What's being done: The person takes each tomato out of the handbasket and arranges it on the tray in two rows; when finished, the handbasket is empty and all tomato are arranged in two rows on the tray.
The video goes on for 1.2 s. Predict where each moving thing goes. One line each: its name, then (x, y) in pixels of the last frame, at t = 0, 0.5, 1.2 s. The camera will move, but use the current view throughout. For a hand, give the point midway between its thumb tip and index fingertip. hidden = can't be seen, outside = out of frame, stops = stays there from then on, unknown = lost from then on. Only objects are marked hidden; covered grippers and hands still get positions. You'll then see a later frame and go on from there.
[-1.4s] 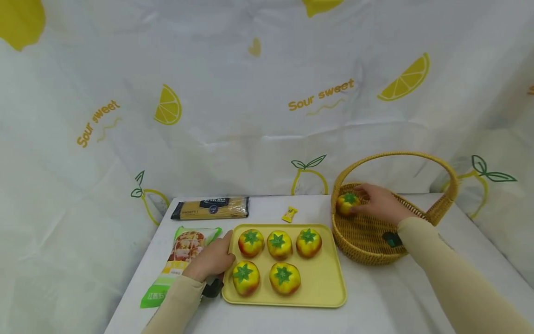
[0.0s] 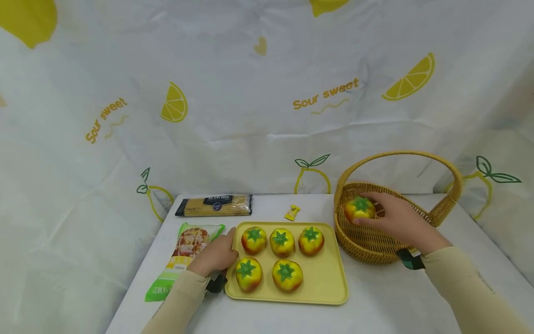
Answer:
yellow-red tomato with green top: (360, 210) (346, 238) (327, 269)
right hand: (363, 210) (349, 237) (330, 270)

